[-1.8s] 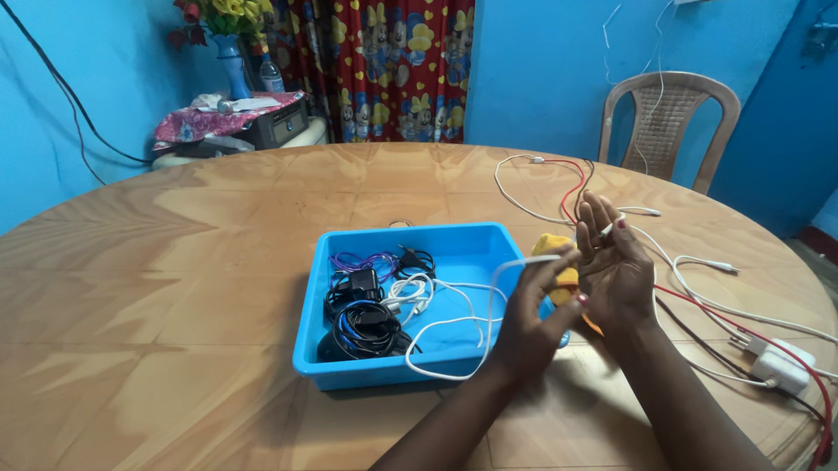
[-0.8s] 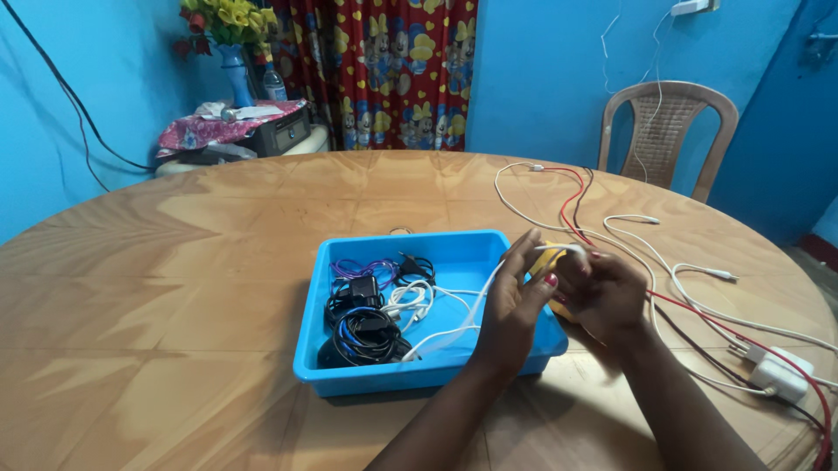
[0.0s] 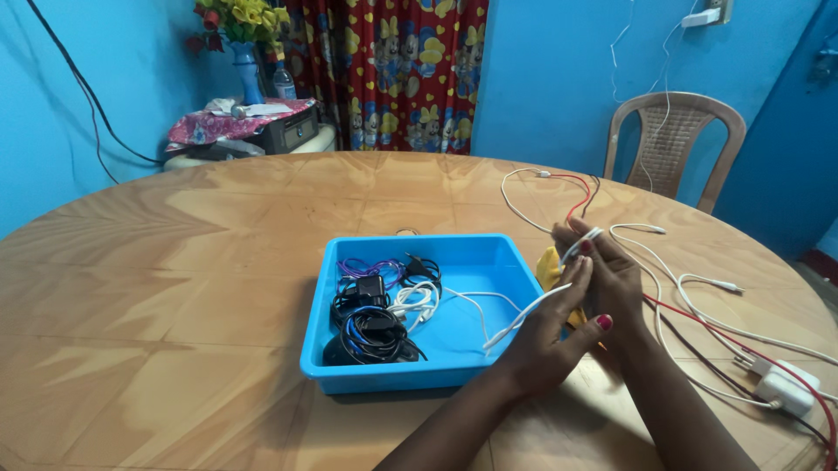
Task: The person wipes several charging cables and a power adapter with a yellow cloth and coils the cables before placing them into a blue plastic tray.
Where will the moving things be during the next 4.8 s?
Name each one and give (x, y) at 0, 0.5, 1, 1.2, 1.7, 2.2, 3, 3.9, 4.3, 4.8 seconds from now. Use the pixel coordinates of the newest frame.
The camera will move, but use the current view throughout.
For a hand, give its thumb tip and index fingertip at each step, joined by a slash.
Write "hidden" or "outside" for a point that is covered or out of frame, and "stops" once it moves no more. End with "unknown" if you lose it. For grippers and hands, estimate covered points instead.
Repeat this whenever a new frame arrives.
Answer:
white charging cable: (530, 309) (504, 271) (570, 261) (570, 249) (592, 233) (556, 266) (586, 258) (517, 275) (591, 259) (544, 260)
left hand: (604, 323)/(585, 259) (564, 282)/(547, 235) (538, 265)/(538, 229) (534, 264)/(530, 232) (573, 298)/(585, 261) (481, 244)/(542, 224) (468, 242)/(539, 229) (556, 277)/(561, 230) (543, 269)/(551, 236) (605, 309)/(577, 240)
right hand: (594, 243)/(581, 222) (554, 280)/(538, 277) (671, 235)/(546, 267) (690, 236)/(551, 243) (710, 242)/(585, 209) (630, 251)/(539, 262) (677, 236)/(590, 267) (592, 264)/(545, 254) (695, 241)/(586, 257) (614, 256)/(546, 249)

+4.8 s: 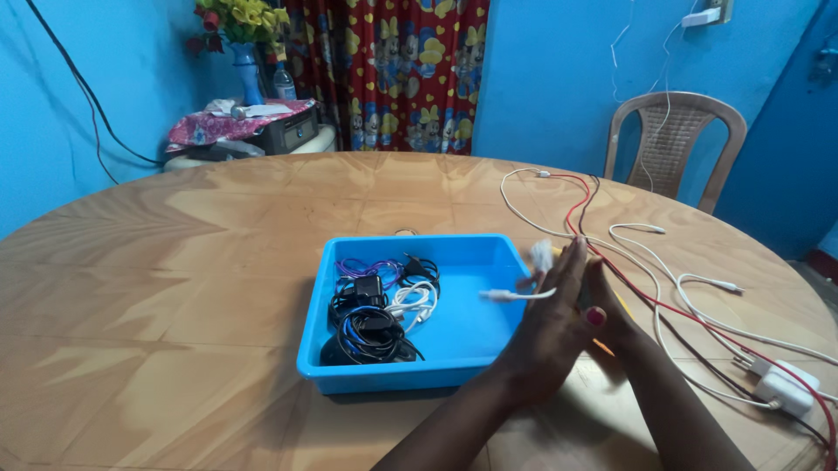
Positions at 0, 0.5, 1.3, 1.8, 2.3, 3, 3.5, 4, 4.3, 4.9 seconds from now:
white charging cable: (542, 262) (576, 268) (581, 264) (564, 260) (557, 271) (569, 264) (553, 264) (562, 258) (566, 261) (544, 270)
left hand: (602, 311)/(575, 241) (542, 267)/(553, 250) (536, 280)/(544, 249) (537, 291)/(552, 255) (562, 319)/(569, 264) (571, 297)/(581, 269) (553, 285)/(533, 287) (537, 281)/(533, 281) (551, 282)/(540, 273) (533, 276)/(509, 269)
right hand: (612, 257)/(544, 251) (657, 245)/(571, 280) (666, 234)/(579, 253) (641, 237)/(562, 258) (613, 240)/(553, 268) (628, 240)/(566, 267) (619, 238)/(568, 271) (607, 241)/(577, 277) (615, 243)/(588, 282) (585, 251)/(550, 288)

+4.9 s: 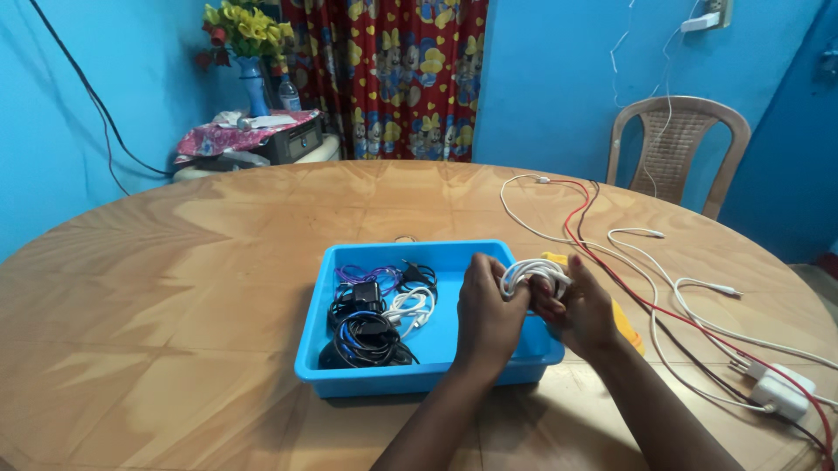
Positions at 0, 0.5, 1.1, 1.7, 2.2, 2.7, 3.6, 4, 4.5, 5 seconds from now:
white charging cable: (534, 275) (526, 275) (533, 275) (535, 280) (524, 289) (532, 287) (534, 273) (531, 275) (528, 266) (517, 284)
left hand: (523, 280)/(499, 274) (526, 283)/(514, 272) (536, 315)/(518, 291) (510, 296)/(526, 284) (498, 290)/(503, 282) (509, 292)/(518, 291) (464, 280)/(472, 271) (506, 309)/(516, 291) (538, 315)/(548, 294) (532, 304)/(508, 287)
right hand: (575, 255)/(542, 292) (561, 256)/(550, 295) (570, 248)/(559, 284) (567, 246)/(552, 276) (555, 255)/(551, 285) (561, 256)/(552, 284) (566, 243)/(564, 275) (559, 248)/(555, 278) (560, 250)/(548, 279) (552, 256)/(537, 280)

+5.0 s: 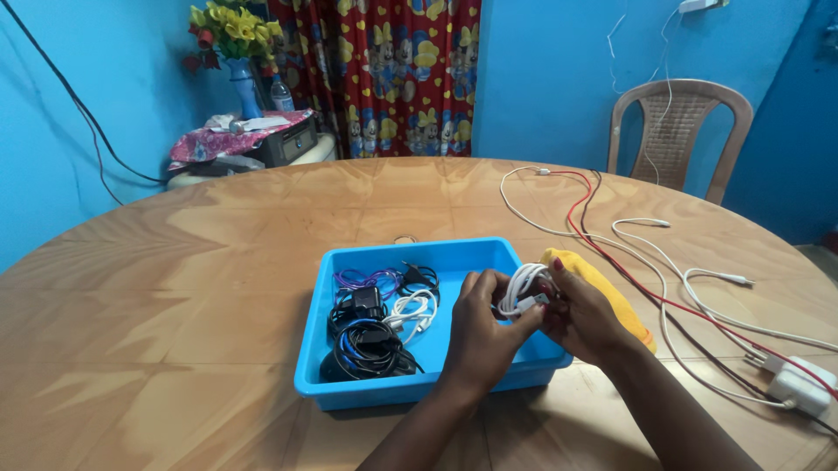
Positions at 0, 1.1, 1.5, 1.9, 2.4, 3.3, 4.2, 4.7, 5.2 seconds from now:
white charging cable: (524, 288) (535, 287) (533, 286) (540, 288) (531, 287) (482, 297) (444, 352) stops
yellow cloth: (605, 293) (605, 293) (605, 293) (605, 293) (605, 293) (605, 293) (605, 293) (605, 293) (568, 267)
left hand: (541, 310)/(515, 292) (538, 326)/(527, 310) (501, 303)/(503, 295) (523, 312)/(522, 308) (514, 300)/(501, 300) (468, 284)/(455, 283) (425, 329)/(425, 313) (443, 295)/(430, 290) (617, 324)/(593, 264)
right hand: (560, 257)/(545, 283) (574, 251)/(535, 244) (571, 252)/(533, 248) (560, 255)/(528, 255) (563, 253)/(523, 256) (497, 297)/(498, 271) (461, 337)/(460, 339) (466, 317)/(464, 311) (583, 311)/(589, 258)

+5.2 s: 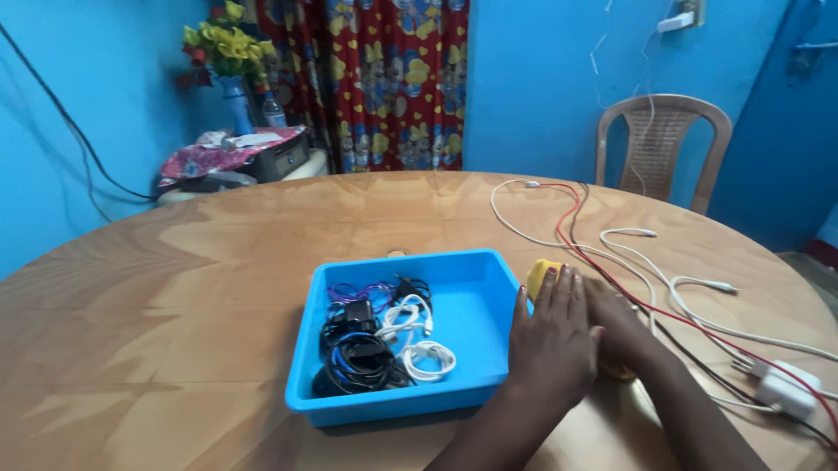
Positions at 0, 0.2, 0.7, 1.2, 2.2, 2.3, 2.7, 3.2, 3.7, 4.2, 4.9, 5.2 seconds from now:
yellow cloth: (547, 277) (582, 278) (588, 285) (597, 290) (597, 290) (597, 290) (597, 290) (597, 290) (597, 290) (597, 290) (597, 290) (583, 292)
red charging cable: (640, 304) (640, 304) (640, 304) (671, 315) (617, 274) (603, 270) (563, 276) (580, 266) (589, 263) (586, 281) (578, 265) (583, 266)
left hand: (600, 331)/(575, 272) (601, 344)/(590, 291) (615, 380)/(611, 327) (621, 392)/(625, 324) (646, 390)/(603, 325) (647, 389)/(601, 326) (609, 364)/(610, 340) (619, 349)/(621, 331) (622, 331)/(633, 318) (623, 324)/(634, 314) (556, 283)/(565, 259) (549, 284)/(557, 260)
right hand: (569, 319)/(572, 267) (578, 302)/(585, 265) (559, 311)/(576, 274) (604, 293)/(622, 272) (624, 267)/(618, 235) (619, 269)/(604, 231) (576, 273)/(567, 258) (584, 283)/(566, 257) (624, 257)/(599, 248) (604, 272)/(565, 264) (576, 277)/(593, 240) (551, 316)/(581, 270)

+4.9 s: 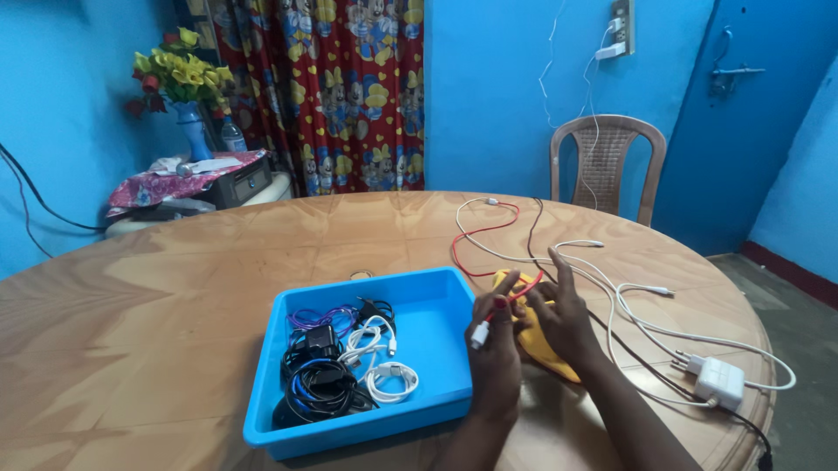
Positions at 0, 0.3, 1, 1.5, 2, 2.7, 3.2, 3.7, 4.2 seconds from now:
yellow cloth: (532, 327) (526, 309) (556, 310) (529, 343) (530, 319) (512, 307) (454, 300) (486, 297) (492, 302)
red charging cable: (533, 281) (535, 283) (521, 271) (493, 270) (499, 270) (476, 277) (473, 242) (467, 245) (475, 251)
left hand: (508, 300)/(517, 276) (502, 301)/(510, 277) (449, 282)/(464, 263) (423, 281)/(436, 258) (433, 281)/(449, 259) (435, 281)/(446, 257) (449, 293)/(480, 276) (450, 283)/(479, 252) (431, 279)/(455, 250)
right hand: (533, 292)/(547, 256) (513, 331)/(539, 285) (555, 299)/(552, 289) (540, 346)/(521, 314) (548, 324)/(541, 304) (523, 319)/(533, 287) (470, 345)/(463, 288) (476, 338)/(504, 270) (492, 329)/(501, 279)

